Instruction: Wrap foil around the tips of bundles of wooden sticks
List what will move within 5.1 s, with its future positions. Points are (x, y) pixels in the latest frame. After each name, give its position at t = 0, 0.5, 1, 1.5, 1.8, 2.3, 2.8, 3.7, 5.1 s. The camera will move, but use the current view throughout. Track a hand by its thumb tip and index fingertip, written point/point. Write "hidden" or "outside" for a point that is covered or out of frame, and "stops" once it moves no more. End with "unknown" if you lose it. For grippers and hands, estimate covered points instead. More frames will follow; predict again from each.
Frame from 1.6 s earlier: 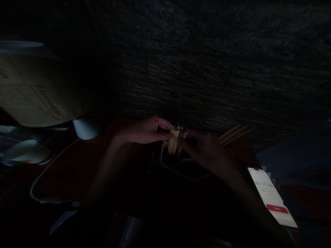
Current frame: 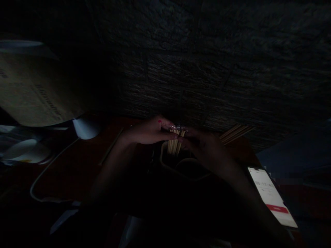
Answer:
left hand: (178, 138)/(180, 139) (178, 138)/(179, 140) (177, 139)/(177, 139) (176, 138)/(175, 140) (175, 139)/(172, 140) (175, 139)/(174, 141) (167, 136)/(172, 130) (176, 133)/(178, 128) (178, 136)/(176, 137)

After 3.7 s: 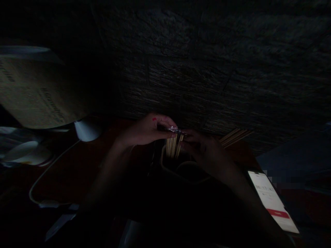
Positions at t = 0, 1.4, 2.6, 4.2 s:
left hand: (177, 136)/(178, 131) (179, 139)/(177, 140) (176, 139)/(178, 133) (172, 142)/(173, 144)
right hand: (182, 144)/(177, 134) (180, 143)/(173, 139) (180, 144)/(175, 139) (177, 146)/(173, 143)

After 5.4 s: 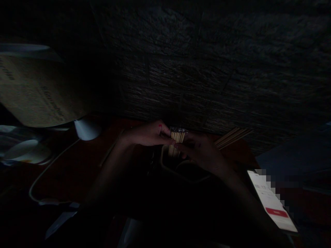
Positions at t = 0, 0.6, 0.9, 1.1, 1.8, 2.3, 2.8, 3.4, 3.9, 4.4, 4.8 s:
right hand: (176, 145)/(174, 143) (176, 145)/(173, 144) (176, 145)/(173, 144) (176, 145)/(174, 144) (174, 144)/(173, 142) (181, 145)/(178, 142) (189, 142)/(185, 142) (182, 144)/(175, 135) (180, 143)/(176, 143) (180, 143)/(178, 139) (179, 143)/(182, 139)

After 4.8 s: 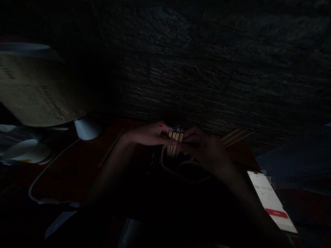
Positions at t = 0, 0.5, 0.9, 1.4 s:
left hand: (176, 145)/(176, 146) (177, 141)/(182, 132) (176, 140)/(179, 135) (177, 139)/(178, 139)

